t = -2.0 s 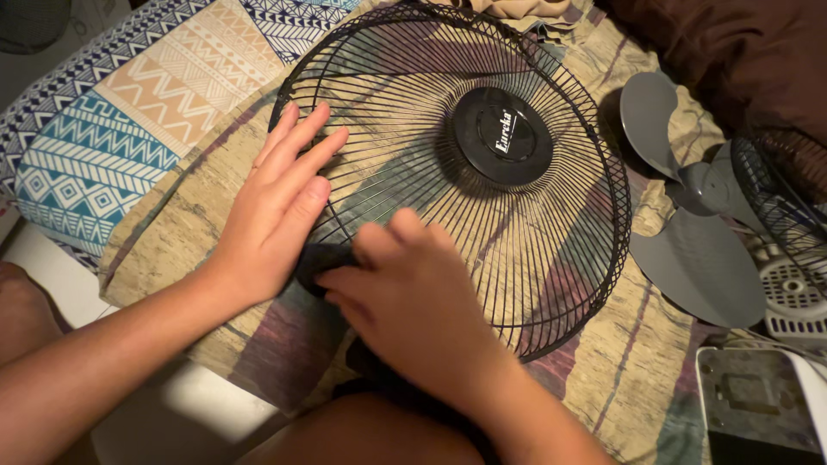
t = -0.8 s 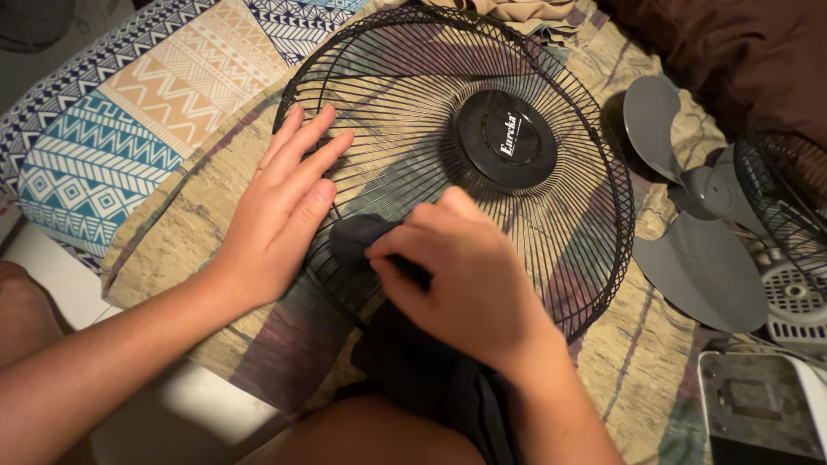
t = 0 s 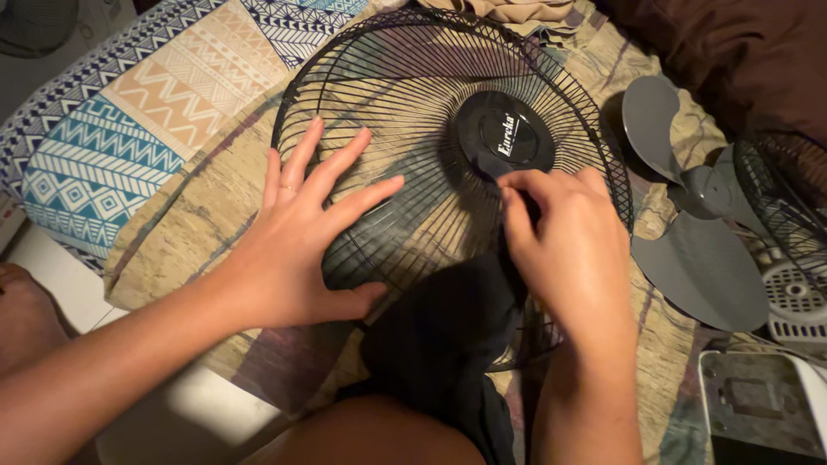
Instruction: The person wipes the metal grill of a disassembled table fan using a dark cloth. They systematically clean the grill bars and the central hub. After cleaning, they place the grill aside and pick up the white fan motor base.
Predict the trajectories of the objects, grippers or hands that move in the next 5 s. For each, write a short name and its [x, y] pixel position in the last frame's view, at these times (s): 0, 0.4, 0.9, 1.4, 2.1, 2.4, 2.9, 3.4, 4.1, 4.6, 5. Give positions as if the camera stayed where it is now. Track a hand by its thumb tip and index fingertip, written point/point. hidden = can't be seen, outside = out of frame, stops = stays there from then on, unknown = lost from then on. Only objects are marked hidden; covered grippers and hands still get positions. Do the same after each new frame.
dark cloth: [446, 329] [439, 338] [427, 356] [423, 352] [434, 334] [423, 347] [434, 333] [430, 334] [432, 330] [419, 366] [432, 335]
left hand: [373, 300]/[400, 185] [352, 261]/[379, 152] [321, 189]/[350, 125] [322, 189]/[352, 129] [323, 195]/[350, 132] [323, 195]/[350, 132] [327, 199]/[351, 136] [333, 202]/[351, 136] unknown
right hand: [506, 194]/[507, 185] [463, 182]/[459, 167] [405, 209]/[382, 190] [394, 215]/[377, 177] [439, 181]/[440, 160] [394, 207]/[394, 179] [430, 186]/[429, 168] [428, 183]/[421, 156] [456, 178]/[457, 145] [384, 262]/[358, 236] [457, 204]/[448, 178]

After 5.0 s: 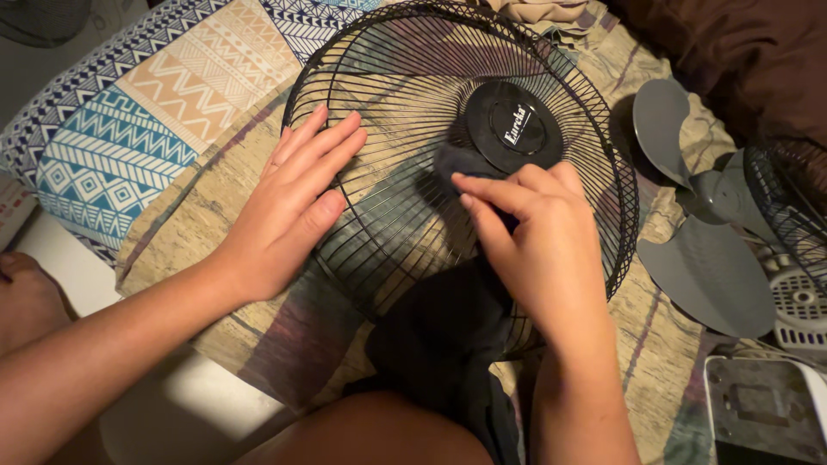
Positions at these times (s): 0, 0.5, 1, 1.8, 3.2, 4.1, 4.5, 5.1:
dark cloth: [439, 333] [433, 348] [441, 326] [432, 353] [429, 360] [430, 350] [442, 333] [399, 374]
right hand: [467, 202]/[458, 176] [425, 245]/[415, 226] [484, 182]/[479, 156] [422, 222]/[409, 203] [407, 241]/[376, 231] [395, 235]/[397, 211] [457, 183]/[470, 166] [352, 291]/[339, 278]

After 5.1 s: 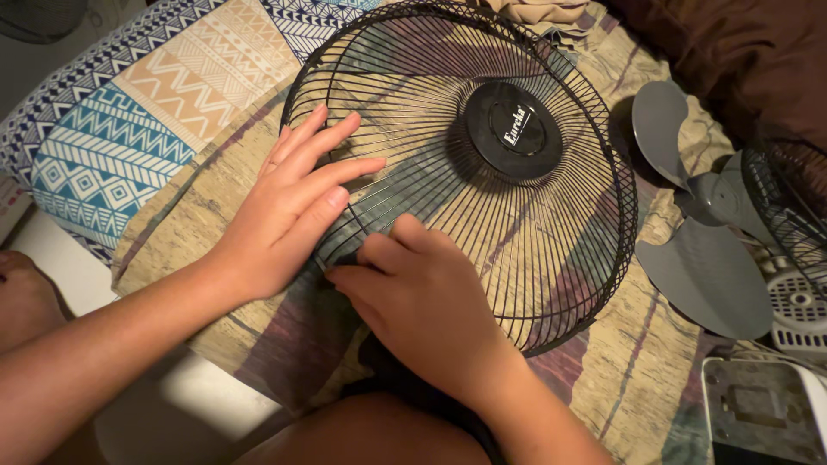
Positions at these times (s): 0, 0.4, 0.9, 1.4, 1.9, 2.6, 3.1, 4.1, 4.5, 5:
dark cloth: [398, 375] [428, 358] [445, 327] [413, 369] [444, 331] [428, 366] [437, 339] [437, 345] [424, 363] [435, 340]
left hand: [341, 193]/[376, 164] [344, 194]/[378, 164] [355, 206]/[378, 165] [356, 221]/[375, 165] [342, 260]/[370, 153] [322, 227]/[355, 149] [367, 208]/[371, 144] [356, 213]/[361, 145] stops
right hand: [351, 291]/[338, 277] [406, 215]/[404, 206] [484, 166]/[493, 146] [382, 254]/[382, 241] [475, 179]/[479, 160] [388, 238]/[387, 226] [452, 183]/[455, 173] [438, 192]/[440, 183] [393, 249]/[381, 234] [460, 201]/[446, 186]

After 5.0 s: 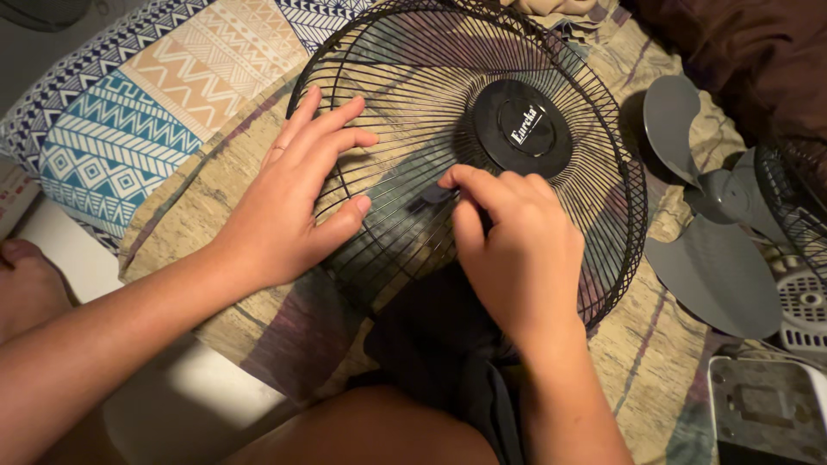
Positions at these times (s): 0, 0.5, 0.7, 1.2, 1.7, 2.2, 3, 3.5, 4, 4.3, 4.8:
dark cloth: [439, 336] [437, 335] [445, 321] [444, 321] [437, 340] [448, 324] [443, 328] [426, 362] [447, 327] [448, 327] [437, 358]
left hand: [364, 207]/[369, 141] [363, 208]/[370, 141] [363, 207]/[370, 140] [363, 209]/[370, 141] [357, 206]/[367, 141] [352, 190]/[363, 122] [365, 195]/[366, 121] [367, 196]/[364, 121] unknown
right hand: [466, 196]/[452, 182] [461, 201]/[444, 188] [503, 172]/[494, 147] [485, 166]/[488, 146] [444, 200]/[445, 184] [481, 165]/[485, 149] [473, 172]/[477, 159] [385, 254]/[383, 241] [485, 171]/[493, 159] [494, 167]/[503, 158] [405, 256]/[407, 243]

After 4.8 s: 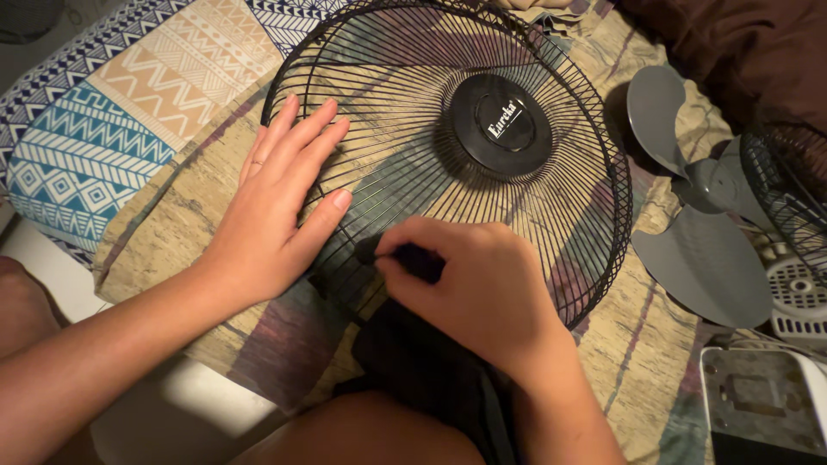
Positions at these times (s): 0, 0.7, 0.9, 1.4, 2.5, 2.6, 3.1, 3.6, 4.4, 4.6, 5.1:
dark cloth: [421, 359] [434, 321] [434, 325] [431, 323] [433, 329] [431, 329] [421, 354] [424, 341] [401, 361] [427, 335] [418, 351]
left hand: [345, 199]/[343, 124] [348, 202]/[344, 124] [355, 212]/[350, 128] [354, 212]/[349, 127] [349, 207]/[346, 135] [339, 203]/[338, 132] [325, 172]/[336, 118] [337, 184]/[346, 124] [328, 183]/[344, 127] [333, 184]/[345, 127] [335, 185]/[345, 127]
right hand: [386, 256]/[388, 243] [468, 153]/[469, 133] [476, 170]/[475, 150] [461, 159]/[466, 143] [446, 180]/[454, 166] [453, 175]/[461, 160] [400, 205]/[400, 190] [417, 187]/[424, 173] [366, 248]/[359, 230] [435, 181]/[440, 166] [393, 221]/[391, 205]

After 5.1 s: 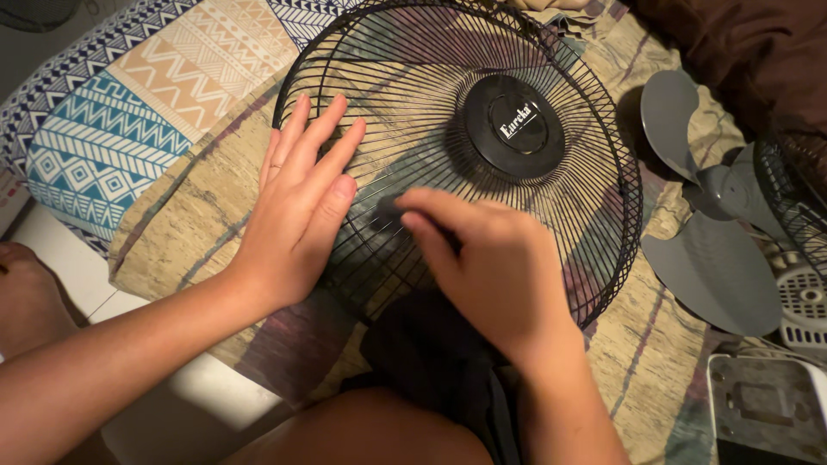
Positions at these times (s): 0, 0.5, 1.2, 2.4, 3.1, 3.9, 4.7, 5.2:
dark cloth: [430, 351] [425, 359] [418, 367] [439, 340] [447, 328] [414, 369] [413, 364] [434, 368]
left hand: [350, 183]/[361, 125] [351, 184]/[360, 125] [365, 196]/[363, 126] [371, 207]/[370, 156] [373, 246]/[372, 159] [351, 169]/[377, 128] [330, 164]/[371, 124] [345, 175]/[373, 129]
right hand: [408, 221]/[406, 204] [393, 232]/[396, 217] [392, 253]/[399, 240] [434, 223]/[431, 198] [488, 173]/[504, 163] [374, 252]/[362, 230] [369, 244]/[357, 226] [399, 291]/[386, 274]

